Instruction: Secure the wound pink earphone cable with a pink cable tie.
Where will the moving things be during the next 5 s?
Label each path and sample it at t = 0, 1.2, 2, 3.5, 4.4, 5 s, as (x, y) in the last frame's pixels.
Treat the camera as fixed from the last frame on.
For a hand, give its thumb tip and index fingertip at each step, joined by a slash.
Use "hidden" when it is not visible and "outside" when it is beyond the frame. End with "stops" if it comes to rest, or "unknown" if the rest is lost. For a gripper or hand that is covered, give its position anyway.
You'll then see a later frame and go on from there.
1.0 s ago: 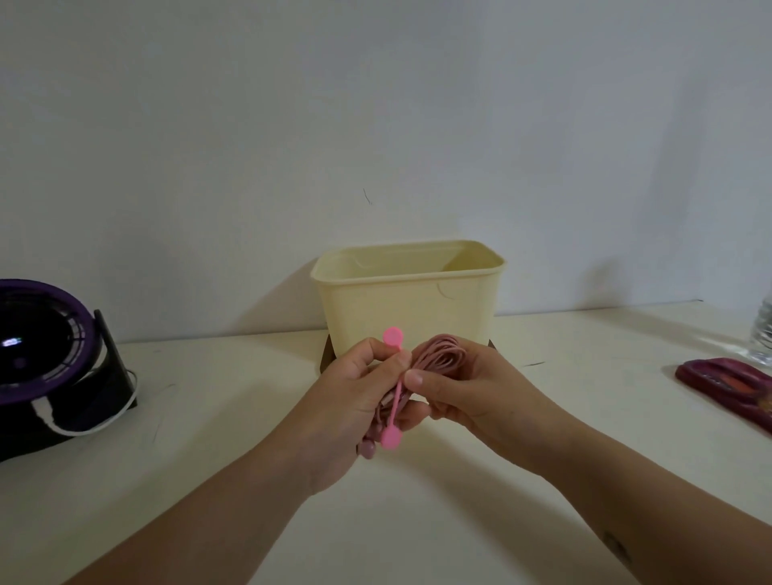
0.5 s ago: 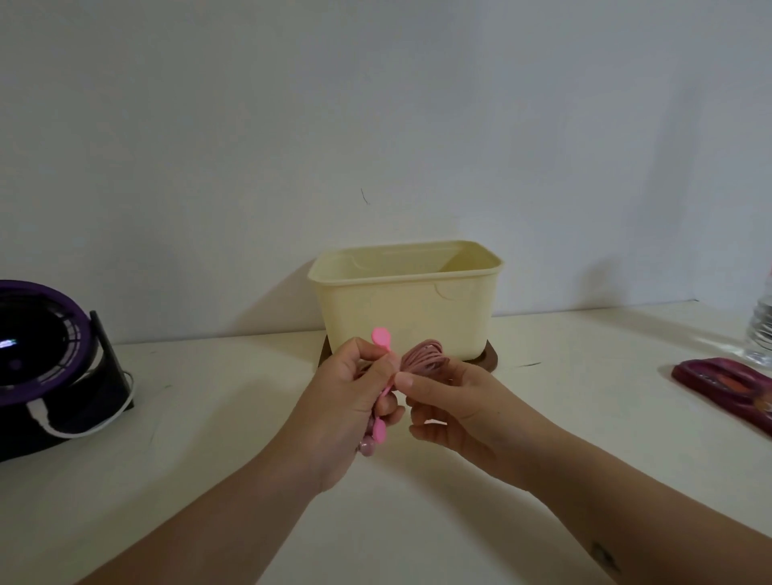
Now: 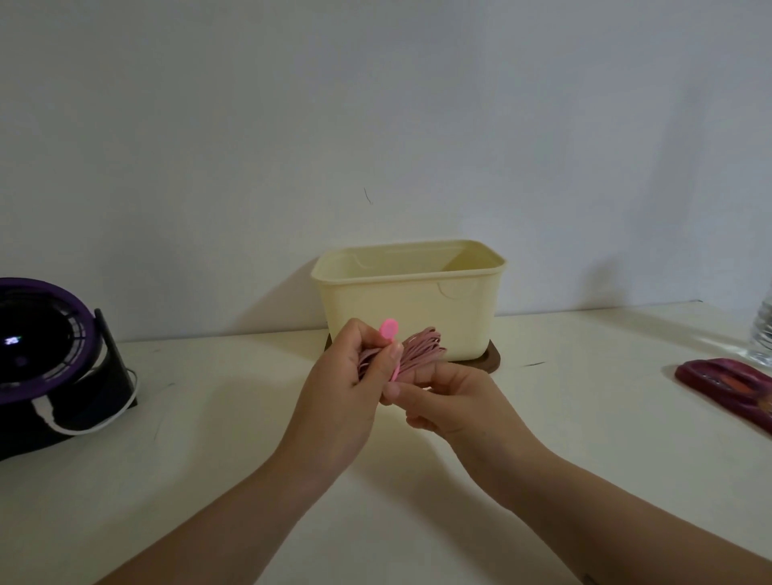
coiled pink earphone cable: (403, 353) (385, 351) (438, 427) (428, 407) (417, 404) (417, 390)
bright pink cable tie: (392, 356) (381, 353) (432, 410) (424, 390) (411, 388) (417, 378)
left hand: (399, 342)/(391, 357) (373, 334)/(382, 356) (430, 397)/(438, 422) (434, 387)/(433, 407) (412, 365)/(422, 376) (409, 365)/(419, 365)
right hand: (381, 389)/(380, 396) (408, 371)/(390, 387) (421, 387)/(424, 402) (412, 380)/(419, 361) (410, 372)/(405, 369) (419, 362)/(433, 364)

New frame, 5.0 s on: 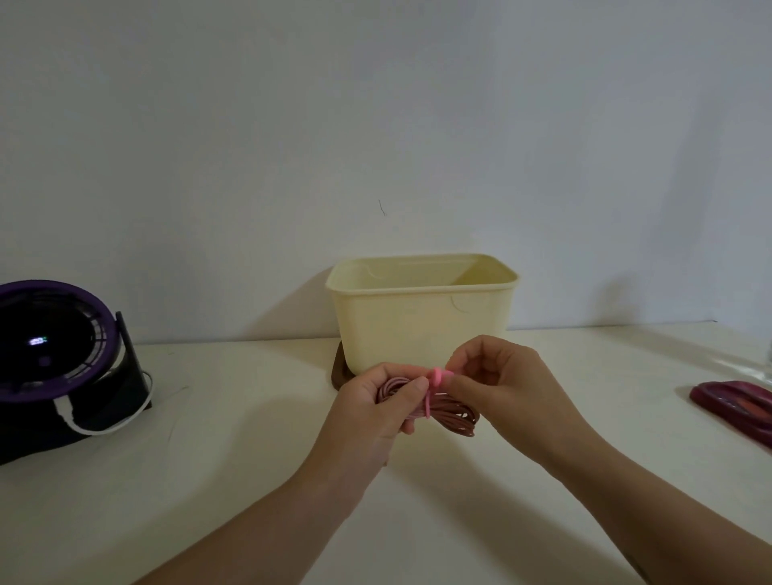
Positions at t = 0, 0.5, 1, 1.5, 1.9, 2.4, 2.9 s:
coiled pink earphone cable: (431, 403) (433, 406) (435, 387) (417, 345) (381, 283) (365, 230) (409, 200)
bright pink cable tie: (431, 391) (433, 391) (441, 375) (421, 331) (382, 267) (370, 212) (417, 186)
left hand: (423, 378)/(433, 378) (427, 379)/(439, 378) (415, 368)/(420, 357) (401, 329)/(407, 316) (359, 276)/(361, 266) (315, 242)/(327, 228) (381, 289)/(394, 276)
right hand: (433, 375)/(446, 377) (435, 377)/(426, 365) (452, 366)/(443, 362) (423, 318)/(427, 306) (374, 302)/(396, 278) (380, 239)/(384, 231) (418, 202)/(425, 200)

